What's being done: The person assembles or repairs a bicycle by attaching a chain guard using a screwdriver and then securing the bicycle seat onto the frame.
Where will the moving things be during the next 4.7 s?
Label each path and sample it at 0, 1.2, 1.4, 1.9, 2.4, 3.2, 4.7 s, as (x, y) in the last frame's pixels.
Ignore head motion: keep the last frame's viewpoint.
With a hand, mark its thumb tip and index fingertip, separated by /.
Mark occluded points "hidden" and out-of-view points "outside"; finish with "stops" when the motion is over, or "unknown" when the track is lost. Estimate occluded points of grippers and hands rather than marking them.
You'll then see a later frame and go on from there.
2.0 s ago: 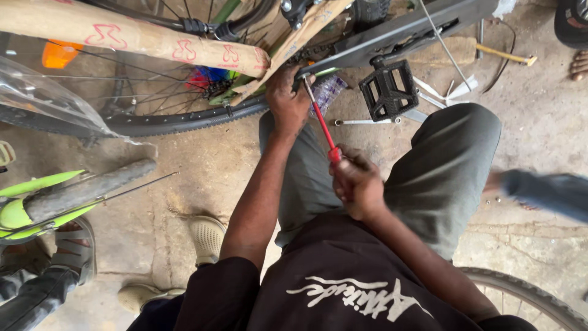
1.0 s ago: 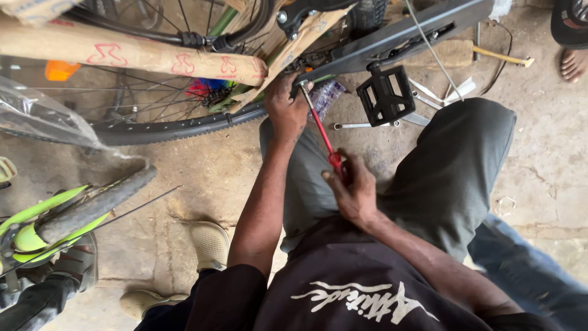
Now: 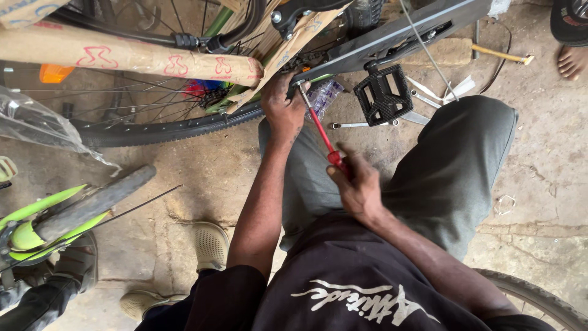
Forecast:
red screwdriver: (329, 147) (587, 97) outside outside outside outside outside
dark gray chain guard: (391, 41) (398, 37) (392, 39) (402, 25) (389, 35) (368, 44) (372, 37)
left hand: (307, 81)/(297, 70) (304, 80)/(291, 71) (298, 79)/(286, 71) (311, 77)/(297, 58) (528, 1)/outside (506, 9)/outside outside
right hand: (330, 168)/(339, 144) outside outside outside outside outside outside

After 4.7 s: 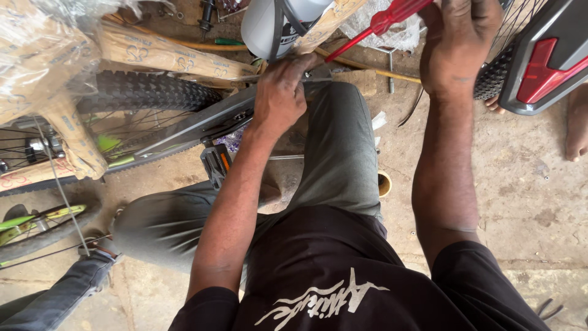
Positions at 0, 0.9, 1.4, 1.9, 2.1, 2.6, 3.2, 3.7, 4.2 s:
red screwdriver: (386, 18) (385, 20) (381, 22) (377, 23) (374, 21) (370, 25) (378, 31) (378, 29) (383, 31)
left hand: (299, 80)/(312, 58) (295, 75)/(317, 53) (300, 74)/(315, 52) (308, 73)/(313, 59) (304, 70)/(313, 61) (298, 87)/(298, 68) (304, 85)/(308, 62) (304, 84)/(308, 61) (308, 83)/(299, 69)
right hand: outside outside/(429, 8) unknown

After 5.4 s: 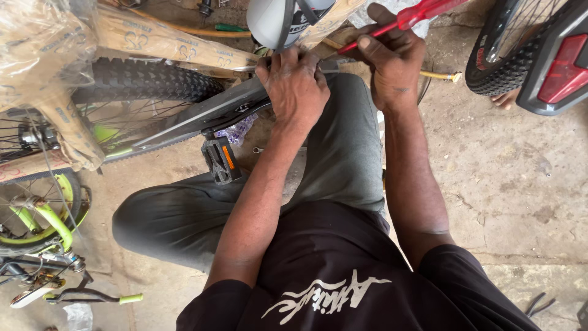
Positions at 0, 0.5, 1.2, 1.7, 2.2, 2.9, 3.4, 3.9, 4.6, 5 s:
red screwdriver: (402, 20) (397, 23) (413, 116) (420, 140) stops
small beige cup of screws: (388, 182) (388, 182) (388, 182) (386, 171) (393, 173) (427, 170) (398, 133) (407, 129) stops
small screw with washer: hidden hidden hidden hidden hidden hidden hidden (421, 136) (382, 134) (349, 132)
left hand: (318, 72)/(313, 60) (319, 76)/(313, 58) (317, 76)/(312, 64) (320, 74)/(316, 66) (323, 72)/(317, 64) (322, 75)/(317, 67) (323, 66)/(316, 57) (320, 63)/(313, 55) (334, 126)/(332, 115) (349, 141)/(350, 132)
right hand: (364, 35)/(371, 8) (363, 44)/(364, 11) (415, 128)/(417, 119) (377, 174)/(377, 167) (391, 170)/(389, 165) (428, 161)/(425, 158) (401, 142)/(397, 137) (432, 128)/(418, 123) (415, 142)/(413, 131) (353, 123)/(347, 117)

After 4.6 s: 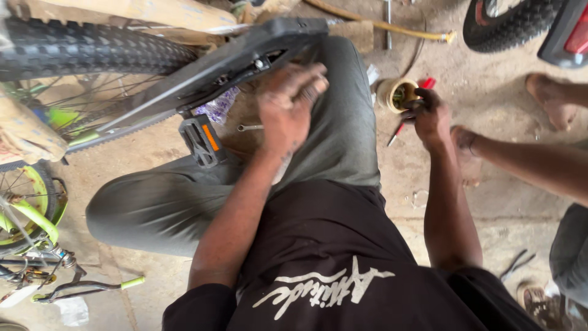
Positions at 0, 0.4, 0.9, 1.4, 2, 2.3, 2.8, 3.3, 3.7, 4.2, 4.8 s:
small screw with washer: (379, 93) (343, 92) (339, 79) (328, 66) (316, 51) (306, 2) outside outside (296, 2) (296, 11) (296, 7)
left hand: (326, 84)/(323, 72) (344, 102)/(344, 91) (337, 90)/(338, 83) (324, 68)/(322, 58) (308, 58)/(307, 49) (276, 34)/(253, 7) (277, 31)/outside stops
right hand: (413, 101)/(410, 89) (346, 82)/(339, 75) (347, 80)/(341, 73) (336, 70)/(330, 60) (323, 55)/(319, 34) (312, 7)/outside (310, 18)/outside (305, 19)/outside (307, 17)/outside (303, 8)/(303, 4) (302, 6)/(306, 1)

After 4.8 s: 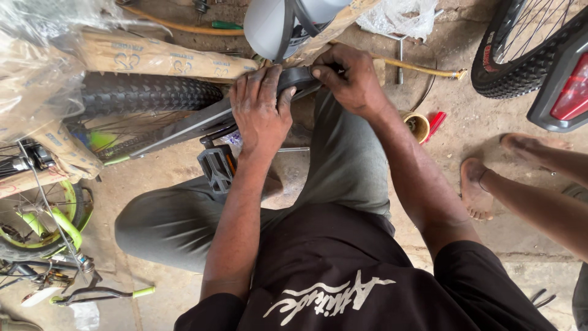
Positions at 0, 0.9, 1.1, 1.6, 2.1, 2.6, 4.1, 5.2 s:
small screw with washer: (312, 71) (336, 67) (328, 67) (327, 68) (313, 68) stops
right hand: (318, 70)/(321, 67) (343, 64)/(340, 56) (334, 70)/(330, 64) (329, 70)/(329, 59) (318, 80)/(319, 61) (317, 79)/(318, 62) (320, 67)/(322, 64) (322, 69)/(322, 65)

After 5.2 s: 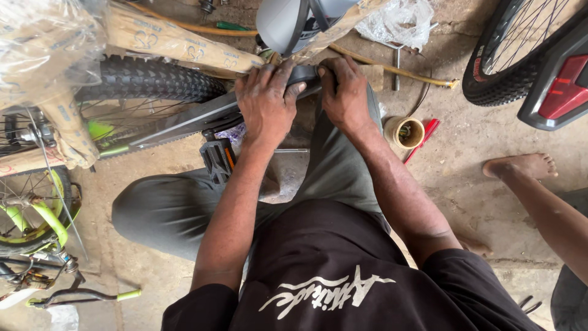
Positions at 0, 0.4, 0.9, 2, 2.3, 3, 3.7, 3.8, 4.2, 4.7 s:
right hand: (323, 70)/(324, 66) (318, 67)/(327, 69) (321, 69)/(324, 68) (323, 70)/(326, 70) (319, 66)/(325, 67) (324, 55)/(323, 66) (322, 66)/(325, 63) (322, 67)/(325, 65) (316, 61)/(319, 61) (319, 63)/(322, 63)

